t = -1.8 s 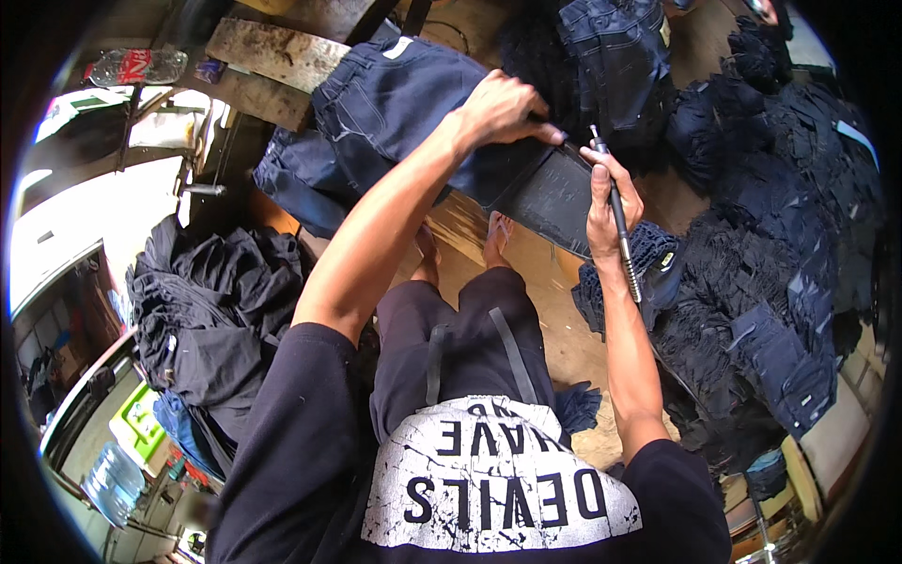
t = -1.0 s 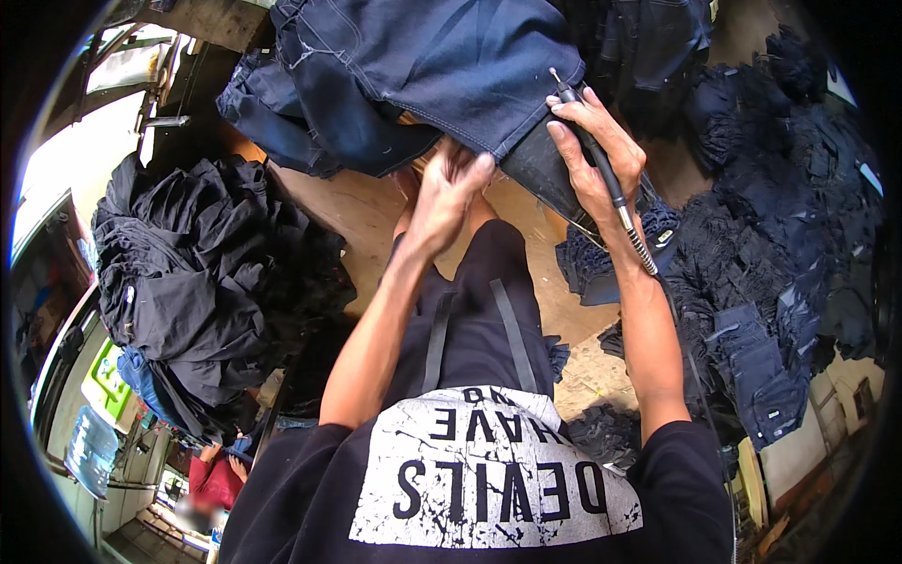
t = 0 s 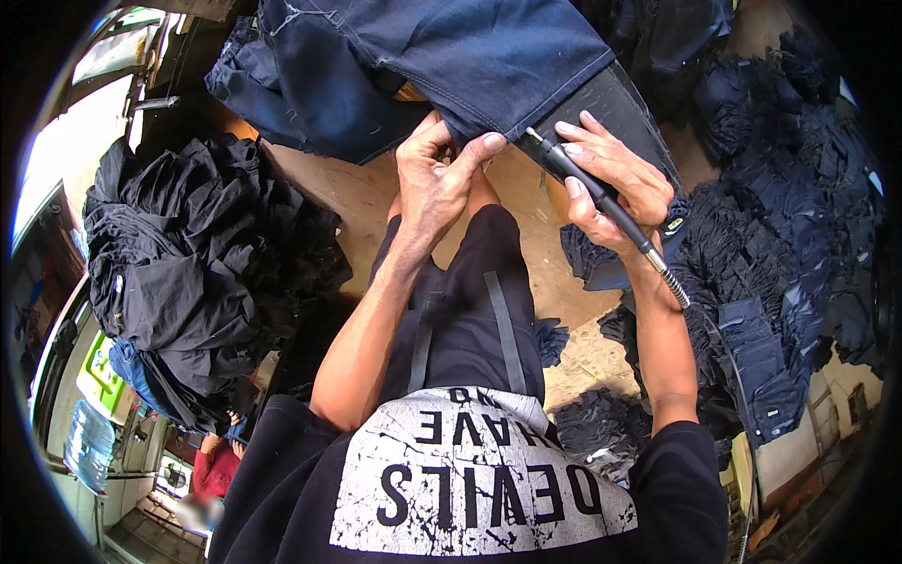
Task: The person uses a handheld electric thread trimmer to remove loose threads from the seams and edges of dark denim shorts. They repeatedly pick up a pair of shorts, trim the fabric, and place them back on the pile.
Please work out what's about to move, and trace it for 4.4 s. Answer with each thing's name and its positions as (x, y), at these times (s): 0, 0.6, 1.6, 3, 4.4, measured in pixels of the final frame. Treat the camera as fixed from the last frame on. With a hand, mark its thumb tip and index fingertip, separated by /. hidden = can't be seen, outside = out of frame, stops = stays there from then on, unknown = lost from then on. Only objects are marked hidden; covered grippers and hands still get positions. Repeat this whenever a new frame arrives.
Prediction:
black corded thread trimmer: (602, 200) (599, 200) (604, 198) (610, 196) (625, 196)
left hand: (503, 140)/(493, 134) (497, 139)/(484, 129) (493, 140)/(486, 134) (490, 134)/(484, 128) (510, 115)/(494, 97)
right hand: (573, 172)/(572, 150) (573, 173)/(568, 151) (580, 168)/(576, 143) (585, 168)/(581, 142) (606, 171)/(601, 141)

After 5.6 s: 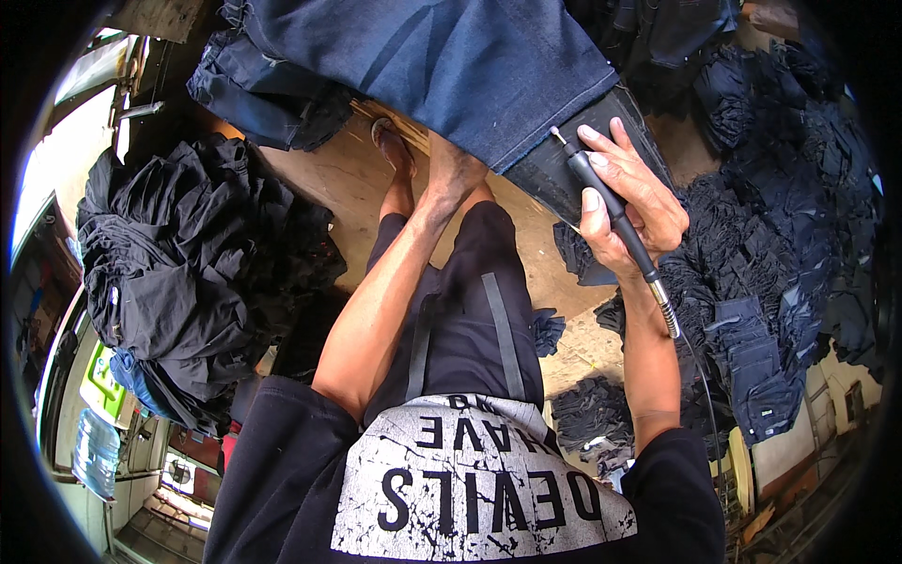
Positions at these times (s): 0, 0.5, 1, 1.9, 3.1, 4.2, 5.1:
black corded thread trimmer: (617, 216) (626, 210) (635, 199) (634, 198) (600, 236) (645, 142) (563, 157)
dark denim shorts: (451, 63) (451, 62) (449, 62) (450, 65) (441, 58) (440, 29) (439, 15)
left hand: (495, 131)/(468, 101) (500, 137)/(475, 100) (501, 139)/(474, 98) (491, 126)/(469, 84) (493, 126)/(465, 92) (261, 44)/(249, 33) outside
right hand: (600, 184)/(594, 153) (606, 177)/(606, 147) (618, 164)/(622, 137) (616, 165)/(621, 136) (576, 202)/(571, 178) (603, 77)/(625, 65) (498, 121)/(515, 102)

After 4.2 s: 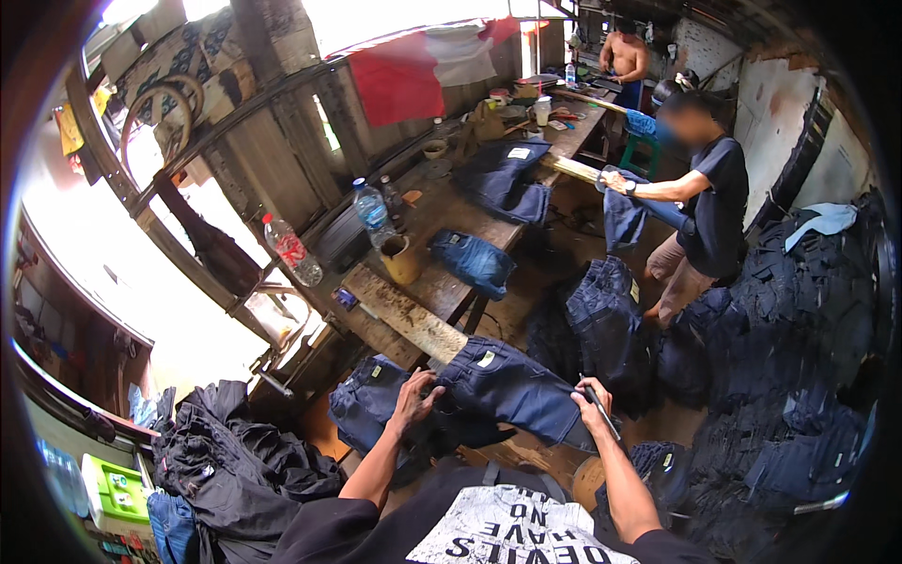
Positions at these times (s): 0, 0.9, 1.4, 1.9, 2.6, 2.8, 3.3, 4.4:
black corded thread trimmer: (600, 410) (564, 422) (535, 402) (525, 411) (528, 412) (527, 409) (528, 405) (529, 396)
dark denim shorts: (514, 392) (517, 385) (513, 375) (506, 379) stops
left hand: (447, 389)/(439, 382) (491, 361)/(469, 343) (504, 406)/(478, 379) (493, 410)/(474, 379) (495, 412)/(473, 383) (496, 410)/(472, 381) stops
right hand: (575, 395)/(580, 385) (540, 418)/(544, 409) (521, 397)/(518, 385) (513, 408)/(506, 398) (514, 410)/(508, 399) (514, 407)/(508, 397) (516, 405)/(509, 392) (518, 394)/(512, 383)

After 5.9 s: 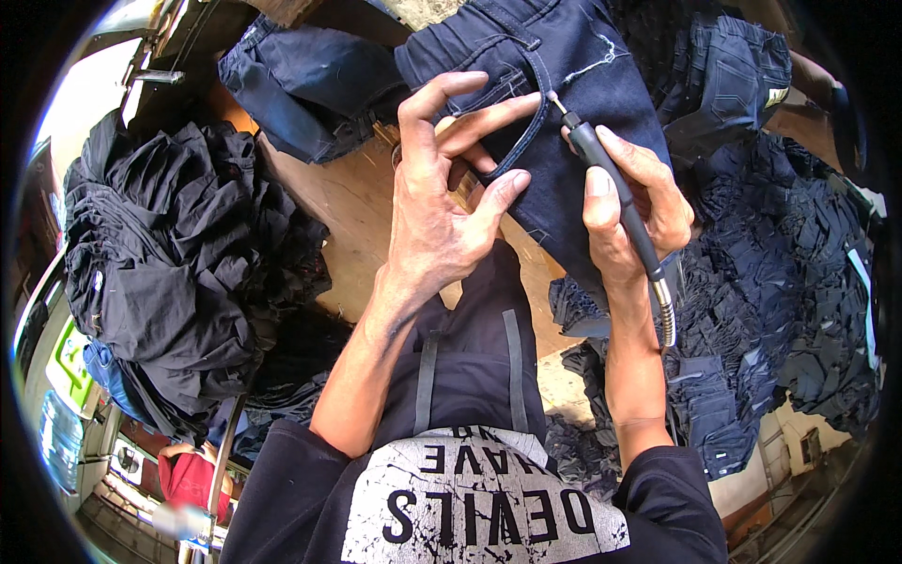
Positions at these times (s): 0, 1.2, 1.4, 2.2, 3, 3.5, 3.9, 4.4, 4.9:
black corded thread trimmer: (622, 200) (668, 272) (665, 278) (622, 306) (624, 300) (632, 298) (640, 296) (632, 306) (618, 306)
dark denim shorts: (564, 120) (525, 89) (526, 94) (535, 137) (538, 135) (532, 131) stops
left hand: (533, 187)/(469, 87) (590, 208)/(529, 142) (569, 203)/(520, 158) (525, 225)/(506, 231) (524, 221)/(511, 215) (518, 216)/(501, 218) (516, 220)/(507, 214) (521, 178)/(522, 166) (516, 178)/(518, 163)
right hand: (590, 168)/(599, 133) (650, 234)/(663, 212) (649, 239)/(657, 215) (608, 276)/(609, 253) (604, 271)/(612, 252) (619, 268)/(623, 242) (623, 264)/(632, 239) (613, 277)/(619, 257) (598, 277)/(603, 259)

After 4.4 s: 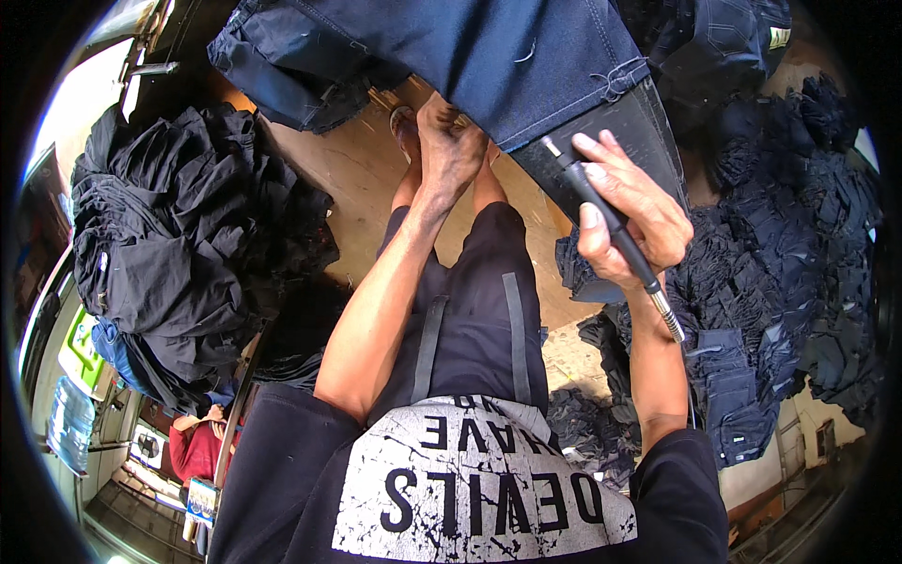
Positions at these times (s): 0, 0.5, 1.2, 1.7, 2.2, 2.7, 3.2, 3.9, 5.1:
black corded thread trimmer: (616, 230) (599, 230) (615, 224) (625, 220) (636, 213) (656, 168) (750, 185) (635, 221) (640, 215)
dark denim shorts: (493, 56) (493, 54) (492, 53) (487, 53) (482, 51) (467, 23) (469, 25) (487, 50) (488, 51)
left hand: (488, 106)/(487, 93) (485, 108)/(485, 93) (490, 106)/(487, 89) (488, 107)/(485, 92) (480, 103)/(490, 104) (484, 112)/(486, 93) (483, 108)/(481, 86) (497, 103)/(474, 70) (499, 102)/(473, 67)
right hand: (590, 195)/(592, 167) (571, 196)/(570, 169) (591, 188)/(593, 156) (601, 185)/(605, 150) (618, 178)/(633, 139) (598, 104)/(625, 100) (747, 106)/(753, 107) (612, 187)/(613, 161) (616, 183)/(620, 151)

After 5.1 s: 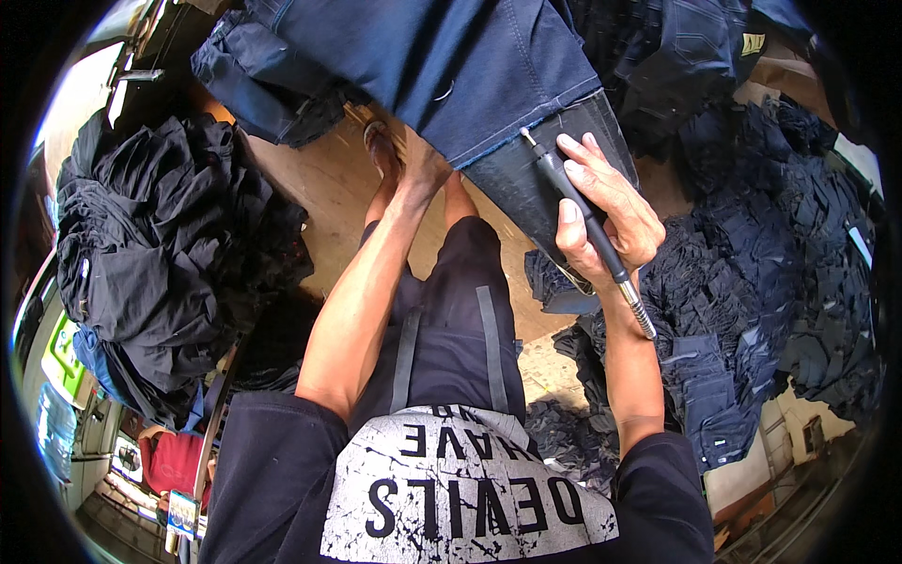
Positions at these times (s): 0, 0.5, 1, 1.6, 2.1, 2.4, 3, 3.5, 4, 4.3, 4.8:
black corded thread trimmer: (591, 223) (569, 234) (680, 235) (596, 145) (596, 388) (546, 367) (479, 360) (534, 351) (586, 287) (595, 329) (553, 286)
dark denim shorts: (451, 68) (457, 66) (416, 5) (477, 48) (602, 334) (498, 278) (219, 92) (289, 92) stops
dark denim shorts: (558, 286) (558, 286) (558, 286) (558, 286) (558, 286) (558, 286) (558, 286) (558, 286) (612, 266) (619, 293) (608, 209)
left hand: (461, 117)/(438, 83) (462, 115)/(438, 85) (286, 28)/(209, 19) outside (559, 311)/(558, 289) (477, 252)/(471, 239) (172, 79)/(151, 60) (307, 185)/(319, 162) (468, 325)/(490, 293) (640, 312)/(680, 269) (594, 95)/(623, 128)
right hand: (567, 192)/(569, 161) (539, 210)/(538, 181) (689, 169)/(679, 149) (619, 111)/(629, 100) (621, 372)/(626, 376) (561, 333)/(570, 334) (476, 307)/(492, 302) (543, 321)/(556, 331) (599, 267)/(608, 279) (604, 298)/(621, 314) (540, 263)/(580, 276)

